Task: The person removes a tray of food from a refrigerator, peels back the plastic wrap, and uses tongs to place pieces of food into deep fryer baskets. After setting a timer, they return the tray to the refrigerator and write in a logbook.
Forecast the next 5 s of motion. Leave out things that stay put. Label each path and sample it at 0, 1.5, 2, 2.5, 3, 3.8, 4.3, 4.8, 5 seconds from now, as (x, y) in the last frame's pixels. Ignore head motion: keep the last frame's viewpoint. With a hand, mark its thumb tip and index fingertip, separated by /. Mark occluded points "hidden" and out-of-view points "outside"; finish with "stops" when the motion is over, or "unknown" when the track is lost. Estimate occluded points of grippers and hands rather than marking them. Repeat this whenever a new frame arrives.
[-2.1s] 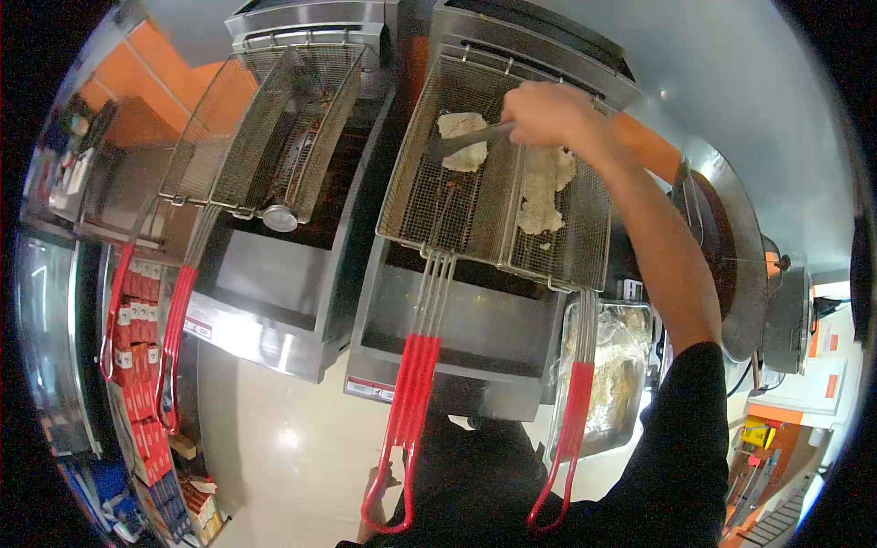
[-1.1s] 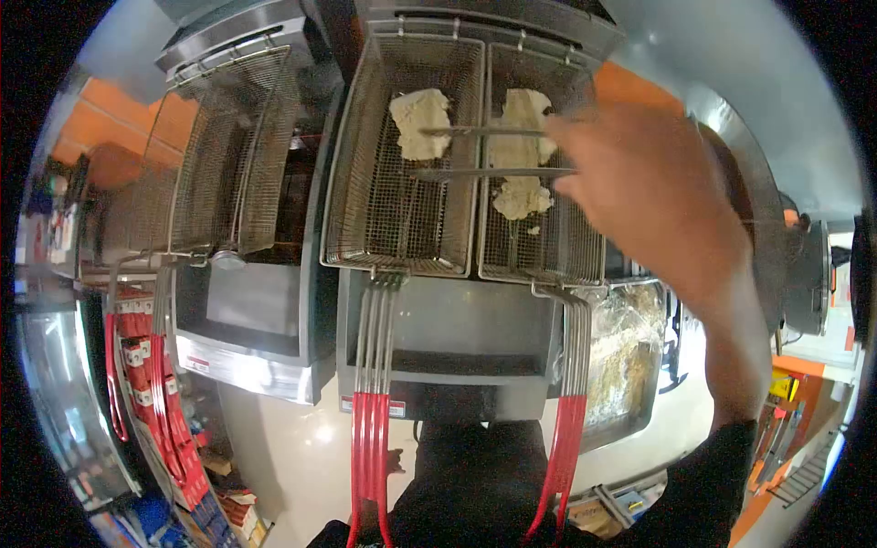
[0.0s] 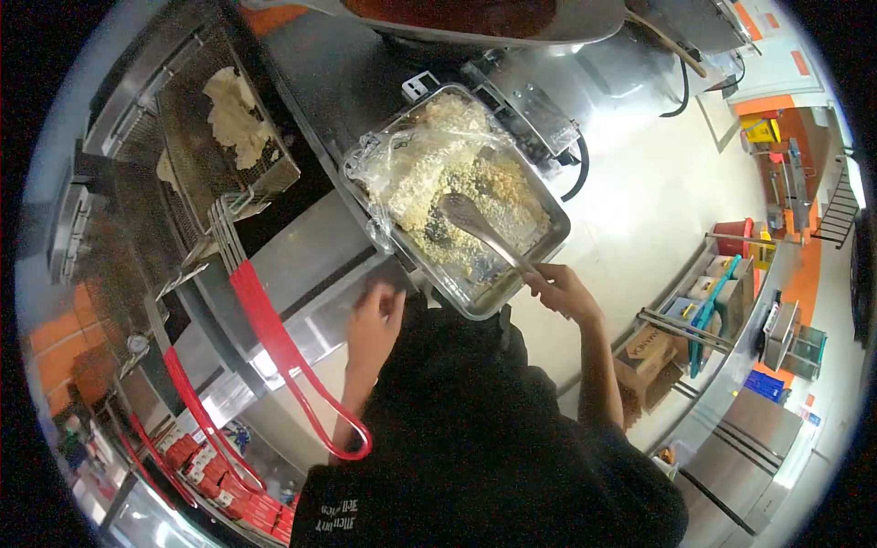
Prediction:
metal tongs: (496, 241) hidden (535, 204) (505, 216) (556, 207) (228, 130) (265, 123) (494, 243) (487, 235)
breaded cutlet: (418, 192) (418, 192) (418, 192) (429, 226) (475, 198) (229, 136) (255, 160) stops
left hand: (404, 299)/(390, 299) (384, 188)/(381, 189) (387, 189)/(383, 192) (401, 203)/(396, 203) (406, 237)/(399, 227) (348, 348)/(354, 347) (355, 329)/(352, 326) (392, 195)/(385, 182) (388, 188)/(382, 179)
right hand: (529, 275)/(529, 275) (527, 168)/(517, 157) (577, 199)/(574, 180) (549, 208)/(557, 211) (601, 215)/(600, 205) (265, 113)/(278, 91) (321, 143)/(349, 74) (532, 276)/(537, 296) (513, 264)/(523, 287)

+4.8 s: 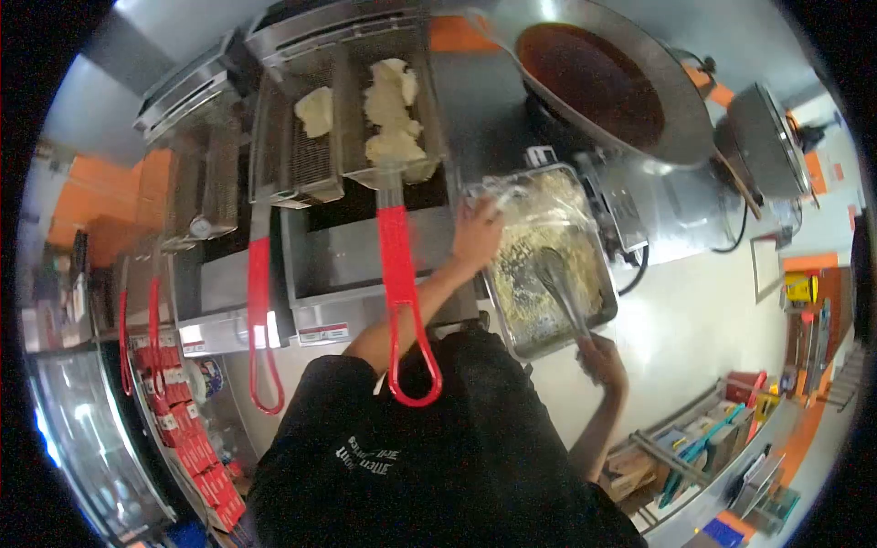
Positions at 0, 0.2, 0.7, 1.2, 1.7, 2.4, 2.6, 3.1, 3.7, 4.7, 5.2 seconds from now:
metal tongs: (565, 296) (555, 288) (539, 275) (562, 304) (628, 260) (309, 123) (302, 107) (558, 144) (543, 291) (616, 314) (594, 155)
clear plastic wrap: (525, 203) (536, 203) (540, 202) (540, 204) (503, 206) (503, 206) (503, 206) (513, 203) (538, 204) (514, 206) (514, 206)
breaded cutlet: hidden hidden (520, 249) (527, 263) (569, 190) (301, 149) (307, 142) (311, 133) stops
breaded cutlet: hidden hidden hidden hidden hidden hidden hidden hidden (521, 240) (594, 258) (470, 87)
left hand: (497, 229)/(496, 217) (500, 222)/(499, 212) (500, 222)/(499, 216) (501, 222)/(499, 213) (486, 267)/(482, 243) (423, 295)/(418, 279) (423, 292)/(417, 274) (494, 249)/(488, 217) (504, 221)/(495, 219) (503, 256)/(500, 247) (444, 327)/(444, 320)
right hand: (585, 331)/(581, 350) (572, 318)/(571, 341) (557, 299)/(555, 318) (584, 345)/(582, 346) (649, 326)/(644, 317) (313, 118)/(330, 103) (298, 97)/(317, 81) (596, 219)/(600, 209) (563, 312)/(560, 333) (634, 360)/(639, 355) (645, 238)/(653, 212)

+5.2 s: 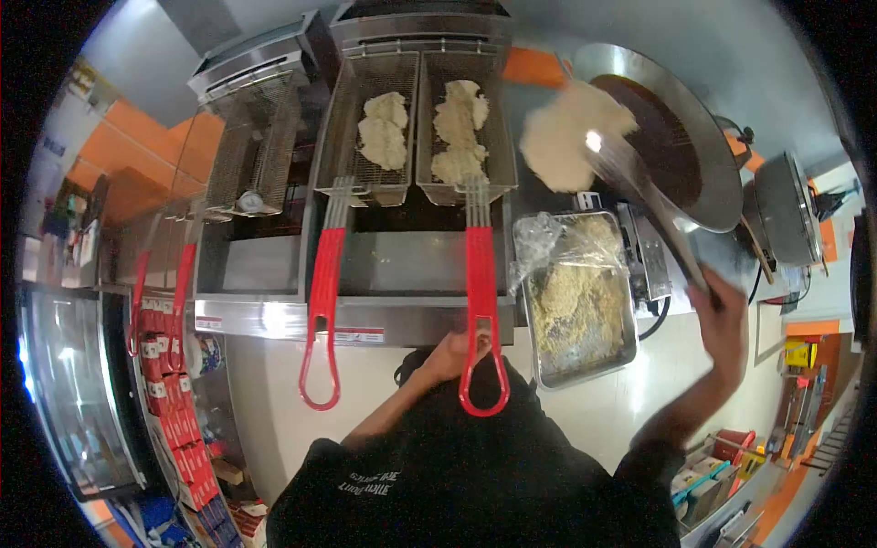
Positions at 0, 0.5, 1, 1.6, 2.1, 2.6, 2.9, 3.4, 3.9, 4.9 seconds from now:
metal tongs: (654, 212) (384, 147) (394, 133) (386, 122) (375, 99) (251, 166) (262, 153) stops
wire fryer basket with red handle: (463, 137) (463, 137) (463, 137) (463, 137) (463, 137) (463, 137) (463, 137) (460, 138) (465, 143) (461, 169)
breaded cutlet: (459, 166) (459, 166) (459, 166) (459, 166) (459, 166) (459, 166) (459, 166) (454, 162) (459, 176) (459, 198)
breaded cutlet: (573, 134) (354, 170) (366, 164) (332, 162) (345, 166) (345, 166) (345, 166) (362, 168) stops
left hand: (487, 347)/(486, 340) (411, 339)/(410, 334) (392, 325)/(393, 319) (386, 331)/(388, 325) (380, 329)/(380, 323) (355, 322)/(364, 320) (281, 322)/(331, 302) (333, 246)/(347, 230) stops
right hand: (690, 289)/(696, 268) (409, 126)/(407, 117) (420, 123)/(417, 110) (408, 104)/(422, 96) (388, 85)/(403, 65) (237, 149)/(252, 118) (395, 168)/(416, 160) (446, 238)/(444, 246) (454, 284)/(453, 281) (456, 257)/(457, 263)

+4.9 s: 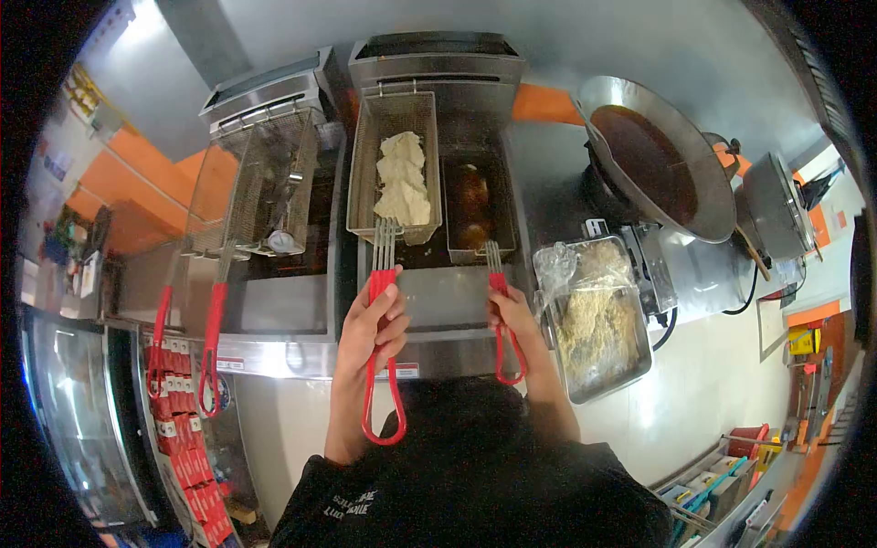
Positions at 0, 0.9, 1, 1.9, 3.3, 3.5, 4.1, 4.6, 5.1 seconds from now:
metal tray of breaded food: (595, 318) (595, 318) (595, 318) (595, 318) (595, 318) (595, 318) (594, 320) (588, 319) (582, 339)
clear plastic wrap: (575, 271) (575, 271) (575, 271) (575, 271) (587, 269) (580, 274) (602, 313) (591, 317) (596, 335)
wire fryer basket with red handle: (396, 175) (398, 170) (398, 163) (411, 199) (415, 211) stops
breaded cutlet: (400, 173) (408, 169) (406, 160) (415, 199) hidden hidden hidden hidden hidden
breaded cutlet: (403, 204) (413, 199) (412, 192) (420, 225) hidden hidden hidden hidden hidden
left hand: (392, 288)/(401, 271) (400, 369)/(394, 337) (407, 377)/(399, 342) (429, 348)/(426, 332) (573, 301)/(568, 284) (562, 310)/(557, 291) (590, 375)/(589, 372) (567, 378)/(556, 382) (573, 400)/(570, 404)
right hand: (489, 290)/(490, 295) (364, 259)/(375, 271) (365, 262)/(376, 271) (399, 275)/(406, 283) (616, 273)/(615, 266) (618, 285)/(616, 283) (642, 345)/(641, 343) (614, 240)/(613, 235) (610, 233)/(615, 231)

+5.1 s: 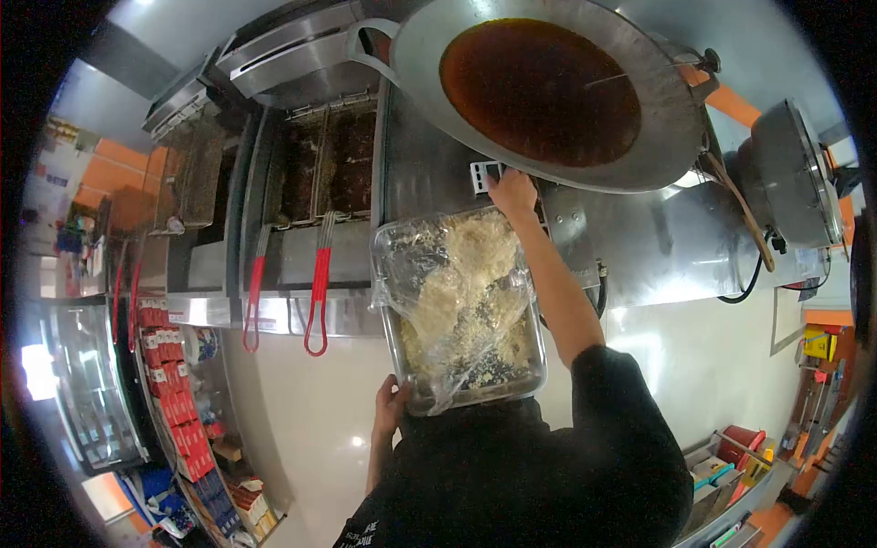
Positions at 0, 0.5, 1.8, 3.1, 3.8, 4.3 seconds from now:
small white digital timer: (485, 177) (466, 189) stops
right hand: (489, 178)/(506, 176) (470, 206)/(458, 174) (458, 199)/(461, 180) (460, 200)/(456, 176) (461, 200)/(455, 174) (472, 197)/(465, 170)

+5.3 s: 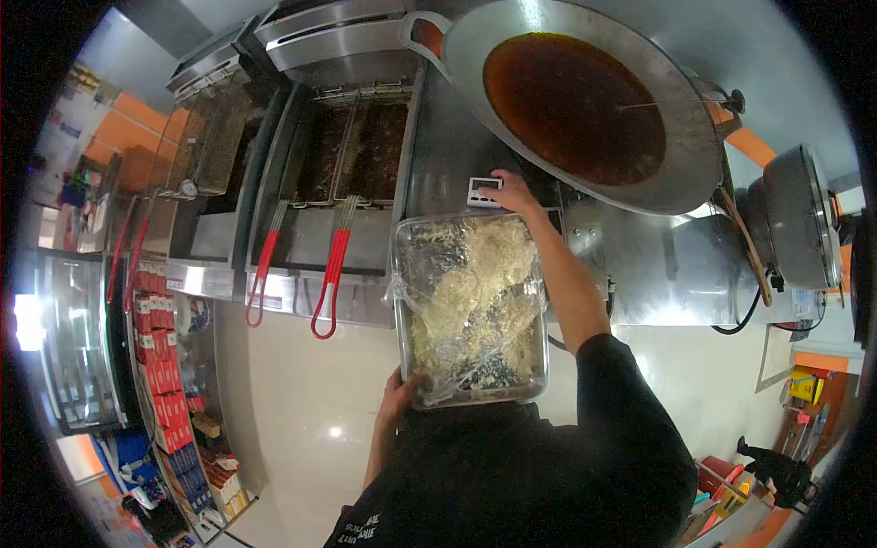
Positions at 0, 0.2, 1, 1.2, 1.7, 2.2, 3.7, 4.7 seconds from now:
metal tray of breaded food: (470, 310) (470, 310) (465, 312) (467, 313) (486, 323) (479, 333) (581, 542) (642, 529)
clear plastic wrap: (465, 308) (465, 309) (464, 306) (466, 309) (482, 322) (476, 331) (581, 542) (642, 529)
left hand: (420, 370)/(421, 364) (418, 369)/(419, 366) (411, 349)/(428, 349) (442, 332)/(448, 328) (489, 312)/(482, 301) (461, 332)/(453, 308) (600, 526)/(601, 518) (671, 487)/(662, 489)
right hand: (482, 196)/(495, 174) (475, 196)/(490, 178) (489, 200)/(495, 178) (493, 200)/(508, 177) (534, 333)/(545, 322) (528, 359)/(531, 353) outside outside/(600, 546)

